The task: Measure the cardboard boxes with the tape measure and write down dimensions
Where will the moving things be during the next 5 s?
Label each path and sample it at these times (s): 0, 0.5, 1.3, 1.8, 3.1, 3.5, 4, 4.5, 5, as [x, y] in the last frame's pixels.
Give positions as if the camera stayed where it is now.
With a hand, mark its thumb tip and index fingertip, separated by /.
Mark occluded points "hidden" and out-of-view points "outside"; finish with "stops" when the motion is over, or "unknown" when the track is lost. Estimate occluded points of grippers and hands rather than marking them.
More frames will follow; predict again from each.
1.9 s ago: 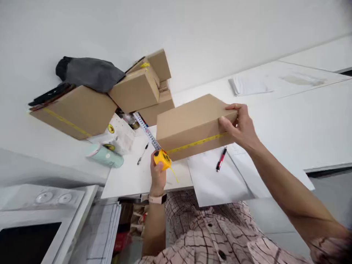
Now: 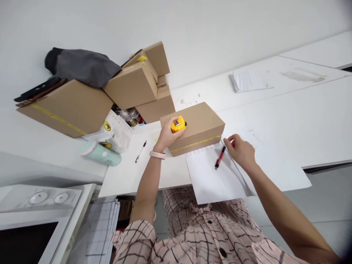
red and black pen: [220, 157] [215, 160] [198, 152] stops
left hand: [182, 131]/[180, 119] [183, 131]/[182, 118] [181, 128]/[176, 117] [196, 176]/[193, 162] stops
right hand: [223, 139]/[228, 143] [221, 156]/[216, 154] [190, 153]/[194, 154] stops

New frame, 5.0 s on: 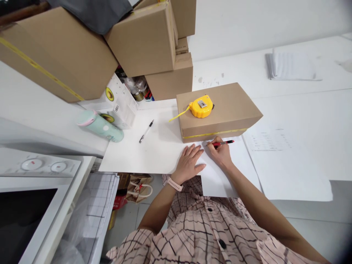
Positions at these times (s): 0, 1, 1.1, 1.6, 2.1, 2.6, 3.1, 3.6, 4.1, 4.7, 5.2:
yellow tape measure: [202, 106] [202, 106] [202, 106] [219, 110] [183, 106] [165, 110] [168, 111] [216, 168] [242, 144] [234, 156] [185, 136]
red and black pen: [220, 143] [249, 149] stops
left hand: [206, 164]/[204, 151] [200, 129]/[198, 123] [207, 113]/[197, 99] [224, 96]/[221, 102] [187, 94]/[181, 98] [165, 100]/[164, 105] [168, 99]/[168, 105] [229, 176]/[225, 159] [262, 137]/[247, 139] [257, 162]/[235, 145] [196, 136]/[183, 128]
right hand: [209, 142]/[211, 146] [251, 151]/[246, 142] [251, 150]/[245, 144] [270, 116]/[255, 114] [266, 74]/[274, 74] [243, 94]/[245, 98] [244, 95]/[245, 105] [239, 76]/[237, 87] [213, 82]/[215, 89] [249, 62]/[238, 72] [264, 99]/[251, 95]

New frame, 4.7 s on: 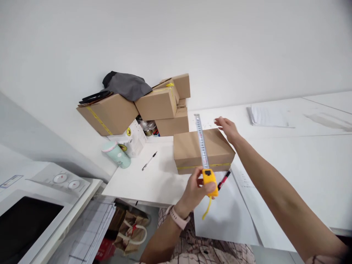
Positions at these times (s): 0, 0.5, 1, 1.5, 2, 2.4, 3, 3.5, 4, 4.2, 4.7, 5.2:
cardboard box with yellow tape: [203, 151] [202, 149] [203, 141] [201, 140] [201, 140] [201, 141] [201, 141] [200, 146] stops
yellow tape measure: [210, 182] [176, 164] [186, 160] [207, 183] [208, 180] [205, 169] [204, 173] [204, 199] [207, 202] [207, 202] [196, 167] [187, 142]
red and black pen: [224, 180] [224, 180] [224, 180] [224, 180] [224, 180] [224, 180] [224, 180] [224, 180] [224, 180] [224, 180] [225, 179] [233, 186]
left hand: [217, 184]/[210, 173] [181, 164]/[175, 157] [192, 161]/[187, 152] [212, 184]/[209, 174] [213, 183]/[206, 167] [210, 172]/[205, 159] [208, 178]/[202, 163] [210, 211]/[206, 186] [211, 217]/[208, 189] [212, 216]/[201, 178] [202, 178]/[191, 152] [190, 151]/[191, 144]
right hand: [219, 118]/[216, 123] [229, 141]/[225, 138] [218, 125]/[213, 127] [217, 126]/[207, 119] [213, 129]/[203, 121] [213, 129]/[203, 122] [213, 128]/[208, 121] [213, 153]/[210, 148] [226, 162]/[222, 159] [216, 178]/[213, 175] [222, 179]/[224, 174] [233, 191]/[228, 183]

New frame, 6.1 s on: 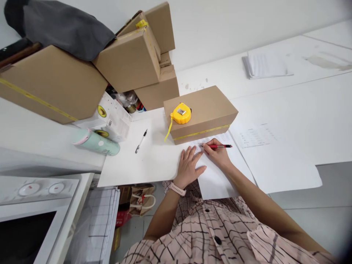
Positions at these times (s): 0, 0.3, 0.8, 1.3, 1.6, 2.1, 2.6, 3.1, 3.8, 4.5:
red and black pen: [217, 146] [216, 145] [214, 146] [215, 145] [215, 145] [216, 145] [217, 145] [218, 145] [234, 152] [227, 151]
right hand: [202, 144]/[207, 147] [203, 144]/[209, 149] [203, 144]/[210, 149] [204, 144]/[210, 149] [204, 144]/[210, 149] [204, 144]/[210, 149] [205, 144]/[211, 149] [206, 143]/[211, 148] [230, 153]/[225, 144] [242, 151]/[233, 146]

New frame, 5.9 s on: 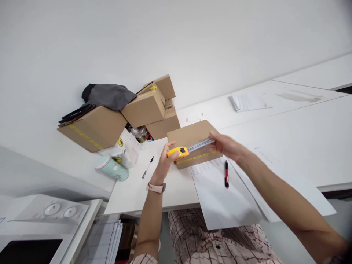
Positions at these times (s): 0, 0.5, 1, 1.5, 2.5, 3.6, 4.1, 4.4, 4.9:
cardboard box with yellow tape: [194, 144] [194, 144] [194, 144] [194, 144] [194, 144] [194, 144] [190, 145] [192, 141] [188, 136]
yellow tape measure: [179, 153] [152, 150] [158, 148] [161, 155] [202, 170] [171, 174] [164, 162] [168, 160] [194, 167]
left hand: [178, 151]/[175, 143] [151, 145]/[152, 147] [156, 142]/[159, 144] [162, 156]/[163, 148] [198, 159]/[203, 163] [177, 171]/[167, 165] [167, 161]/[162, 155] [171, 160]/[165, 154] [198, 165]/[192, 158]
right hand: [208, 131]/[208, 138] [213, 125]/[216, 129] [206, 129]/[214, 135] [209, 121]/[213, 127] [187, 127]/[186, 126] [226, 119]/[220, 123] [209, 129]/[210, 125] [202, 123]/[200, 126] [193, 117]/[193, 122]

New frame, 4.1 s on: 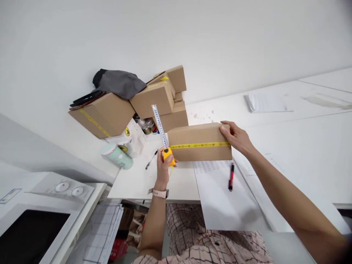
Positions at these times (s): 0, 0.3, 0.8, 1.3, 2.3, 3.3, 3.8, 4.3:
cardboard box with yellow tape: [199, 142] [202, 139] [197, 133] [197, 132] [195, 133] [199, 143] stops
yellow tape measure: [168, 156] [173, 155] [199, 165] [205, 170] [204, 158] [201, 197] [217, 215] [201, 180]
left hand: [172, 156]/[168, 150] [177, 155]/[171, 149] [205, 164]/[199, 156] [212, 169]/[205, 162] [213, 160]/[202, 150] [211, 207]/[198, 185] [229, 236]/[213, 193] [204, 187]/[199, 169]
right hand: [221, 128]/[221, 124] [214, 121]/[211, 124] [204, 114]/[203, 119] [200, 112]/[202, 118] [195, 114]/[202, 118] [211, 145]/[208, 142] [236, 178]/[233, 181] [227, 172]/[232, 171]

